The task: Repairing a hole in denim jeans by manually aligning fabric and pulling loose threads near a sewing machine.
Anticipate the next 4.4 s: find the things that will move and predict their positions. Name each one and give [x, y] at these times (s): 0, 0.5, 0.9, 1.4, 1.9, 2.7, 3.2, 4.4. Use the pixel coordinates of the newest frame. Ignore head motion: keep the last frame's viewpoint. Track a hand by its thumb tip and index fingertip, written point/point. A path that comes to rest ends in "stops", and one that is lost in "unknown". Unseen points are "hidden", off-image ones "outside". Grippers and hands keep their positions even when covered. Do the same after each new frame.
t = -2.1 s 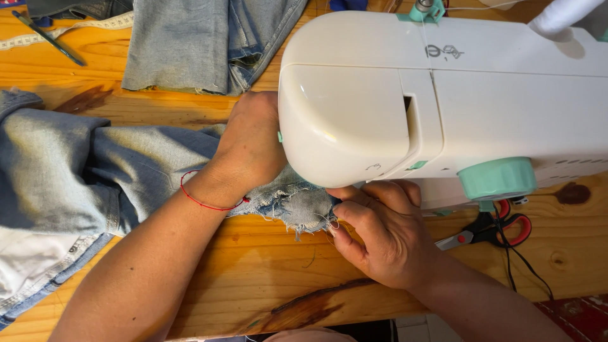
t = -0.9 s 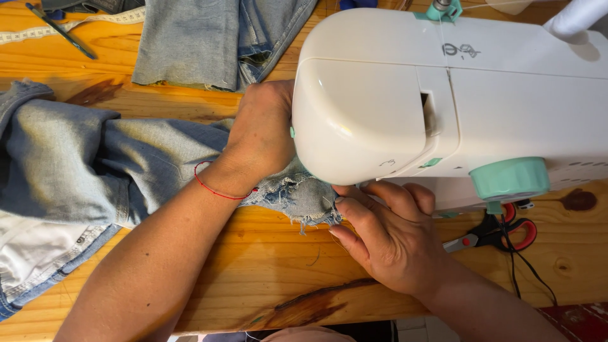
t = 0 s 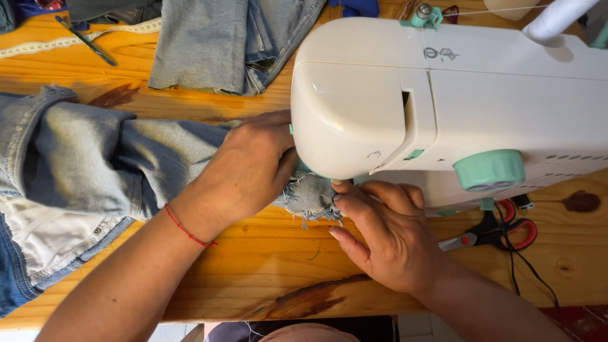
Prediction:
left hand: [292, 152]/[289, 156] [319, 212]/[326, 183] [309, 232]/[324, 179] [309, 242]/[329, 181] [298, 204]/[310, 194] [296, 136]/[311, 140] [293, 133]/[300, 138] [291, 134]/[308, 107]
right hand: [337, 226]/[342, 203] [354, 218]/[346, 196] [351, 218]/[347, 210] [361, 214]/[357, 210] [347, 213]/[344, 205] [349, 215]/[345, 209] [340, 221]/[339, 208] [342, 220]/[336, 202]

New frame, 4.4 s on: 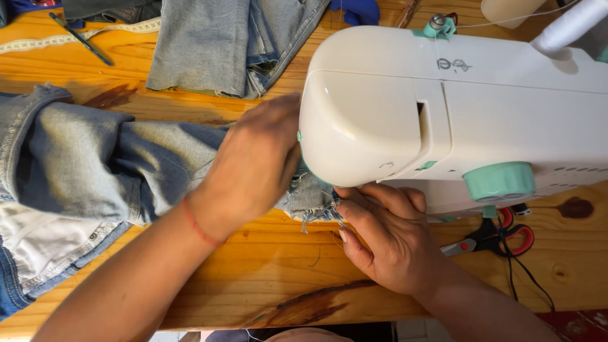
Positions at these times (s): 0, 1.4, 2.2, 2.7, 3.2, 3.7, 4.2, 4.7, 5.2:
torn inside-out denim jeans: [144, 172] [157, 192] [156, 188] [147, 181] [162, 168] stops
left hand: [297, 140]/[315, 112] [358, 202]/[349, 203] [352, 224]/[349, 211] [295, 127]/[307, 129] [305, 113]/[314, 115] [272, 155]/[280, 155] [274, 167]/[280, 166] [277, 168]/[283, 167] [279, 167]/[285, 166]
right hand: [347, 227]/[341, 209] [384, 204]/[373, 188] [386, 210]/[362, 190] [379, 212]/[355, 195] [373, 220]/[356, 207] [372, 216]/[357, 206] [372, 212]/[359, 203] [374, 210]/[359, 201] [373, 206]/[358, 199]

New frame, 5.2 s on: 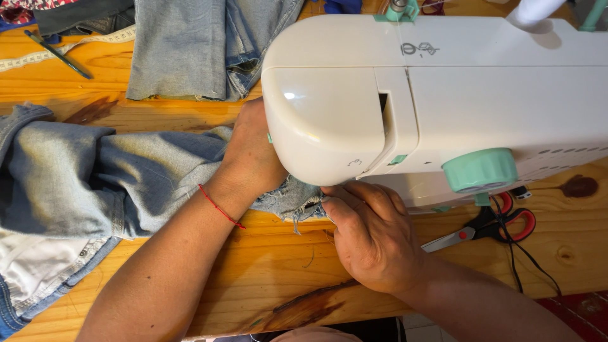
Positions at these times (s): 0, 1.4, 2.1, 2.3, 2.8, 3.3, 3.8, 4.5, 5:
torn inside-out denim jeans: [127, 184] [126, 185] [123, 186] [123, 185] [101, 212] [112, 229] [77, 256] [91, 257] [98, 257]
left hand: [262, 171]/[269, 170] [265, 156]/[271, 153] [287, 109]/[294, 104] [287, 107]/[294, 102] [222, 224]/[195, 197] [137, 116]/[129, 154] [266, 252]/[234, 233] [292, 278]/[262, 276] [316, 318]/[309, 306]
right hand: [345, 212]/[329, 205] [333, 219]/[330, 212] [340, 220]/[327, 209] [342, 216]/[325, 206] [359, 222]/[329, 209] [362, 220]/[333, 211] [363, 219]/[331, 207] [368, 218]/[334, 203] [380, 213]/[350, 198]

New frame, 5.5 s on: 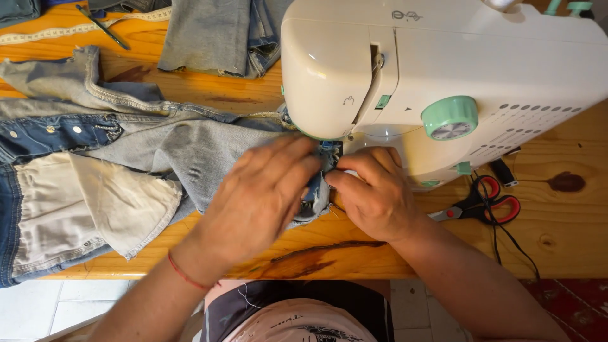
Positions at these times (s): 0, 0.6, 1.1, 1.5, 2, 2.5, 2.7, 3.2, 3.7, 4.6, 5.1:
torn inside-out denim jeans: [144, 160] [143, 153] [142, 152] [138, 150] [136, 149] [128, 152] [129, 154] [129, 154] [127, 155] [134, 151] [140, 150]
left hand: [309, 189]/[319, 167] [314, 185]/[322, 151] [309, 186]/[312, 156] [309, 194]/[312, 144] [314, 197]/[329, 169] [303, 197]/[291, 198] [292, 167]/[299, 153] [283, 164]/[289, 161] [278, 157]/[273, 165] [282, 150]/[290, 151] [302, 192]/[311, 181]
right hand: [341, 171]/[327, 174] [348, 167]/[342, 158] [342, 151]/[347, 151] [350, 149]/[354, 151] [350, 156]/[351, 158] [323, 182]/[339, 176] [313, 181]/[335, 182] [349, 173]/[351, 170] [350, 171]/[347, 168] [363, 176]/[367, 168] [357, 170]/[362, 171]

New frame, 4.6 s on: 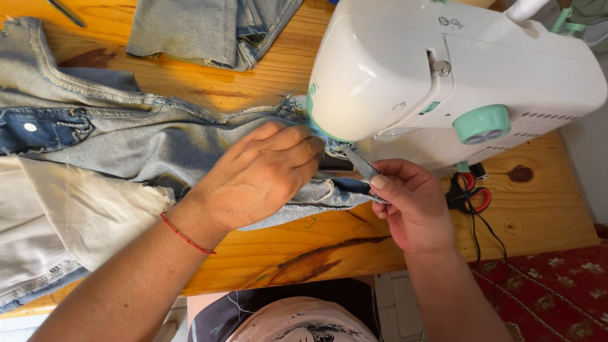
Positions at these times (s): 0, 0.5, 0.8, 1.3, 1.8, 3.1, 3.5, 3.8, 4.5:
torn inside-out denim jeans: [128, 160] [140, 159] [155, 163] [141, 175] [135, 169] [131, 169] [135, 170] [148, 170] [143, 170]
left hand: [313, 158]/[317, 157] [334, 200]/[341, 189] [341, 226]/[312, 243] [353, 267]/[334, 255] [300, 212]/[306, 216] [329, 197]/[328, 158] [326, 203]/[332, 159] [326, 198]/[332, 163] [331, 216]/[342, 170]
right hand: [375, 179]/[376, 170] [373, 174]/[376, 174] [368, 184]/[363, 171] [346, 210]/[347, 183] [361, 202]/[359, 192] [358, 214]/[355, 208] [340, 229]/[341, 225] [329, 240]/[329, 231] [332, 240]/[334, 237]

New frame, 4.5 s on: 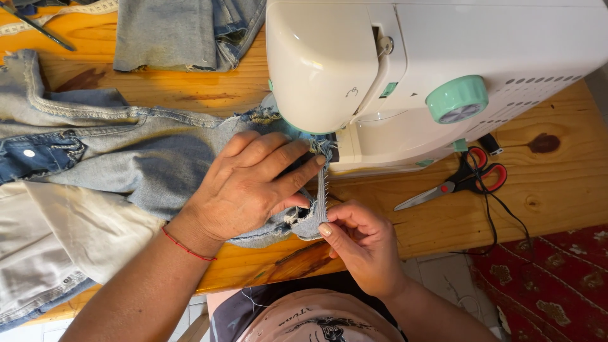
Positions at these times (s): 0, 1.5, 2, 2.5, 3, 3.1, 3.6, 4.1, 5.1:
left hand: [311, 207]/[322, 159] [318, 192]/[310, 201] [318, 201]/[312, 210] [333, 219]/[323, 220] [334, 224]/[325, 220] [334, 223]/[325, 219] [321, 180]/[312, 166] [319, 153]/[316, 149] [322, 161]/[322, 158]
right hand: [323, 230]/[326, 226] [328, 234]/[334, 226] [337, 233]/[339, 229] [339, 184]/[331, 183] [329, 180]/[324, 185] [328, 179]/[324, 184] [350, 167]/[343, 177] [347, 174]/[347, 170] [345, 137]/[330, 140]

